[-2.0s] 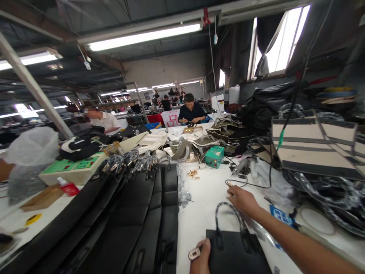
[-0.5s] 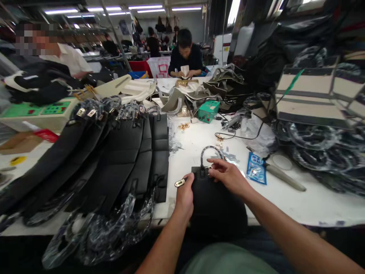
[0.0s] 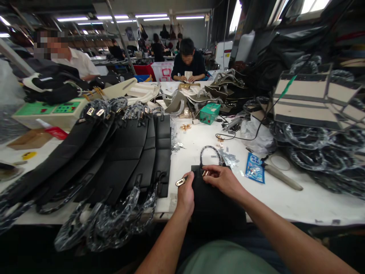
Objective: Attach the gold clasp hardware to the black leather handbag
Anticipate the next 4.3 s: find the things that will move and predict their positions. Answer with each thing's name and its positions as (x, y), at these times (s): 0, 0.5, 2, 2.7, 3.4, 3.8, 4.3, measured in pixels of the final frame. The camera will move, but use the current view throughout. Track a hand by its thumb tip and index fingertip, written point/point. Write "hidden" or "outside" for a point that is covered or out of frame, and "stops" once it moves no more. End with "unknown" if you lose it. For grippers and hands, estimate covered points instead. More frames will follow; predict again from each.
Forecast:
black leather handbag: (217, 198) (214, 196) (210, 195) (209, 195) (208, 196) (213, 200) (217, 200)
gold clasp bracket: (206, 174) (203, 171) (198, 173) (197, 171) (196, 172) stops
right hand: (204, 177)/(202, 170) (204, 172)/(205, 176) (199, 173)/(197, 173) (198, 172)/(197, 171) (196, 172)/(196, 171) (225, 185)/(223, 184) (238, 182)/(237, 182)

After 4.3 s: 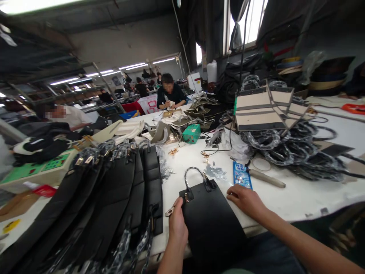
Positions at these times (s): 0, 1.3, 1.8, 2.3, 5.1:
black leather handbag: (211, 221) hidden (204, 205) (203, 213) (200, 198)
small gold hardware piece: hidden (174, 152) (183, 162) hidden (192, 202)
right hand: (228, 194)/(227, 195) (175, 154)/(177, 153) (184, 167)/(183, 160) (195, 204)/(196, 205) (191, 198)/(194, 206)

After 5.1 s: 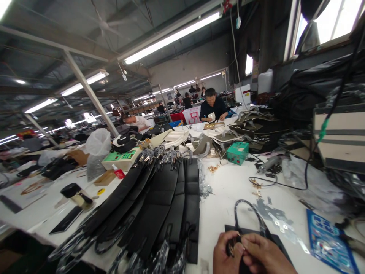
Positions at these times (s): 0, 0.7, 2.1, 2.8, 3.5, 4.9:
black leather handbag: (254, 247) outside outside outside (264, 273) outside
gold clasp bracket: hidden (236, 238) (235, 239) (238, 240) (238, 237) (242, 255)
small gold hardware piece: (242, 247) (280, 240) (278, 236) (279, 245) (275, 246) (284, 251)
left hand: (241, 248)/(240, 240) (232, 235)/(224, 223) (235, 234)/(237, 232) (237, 236)/(239, 232) (231, 237)/(240, 235) (268, 250)/(277, 257)
right hand: (241, 242)/(242, 253) (282, 239)/(281, 239) (281, 244)/(281, 244) (283, 247)/(283, 251) (278, 248)/(280, 254) (292, 261)/(288, 259)

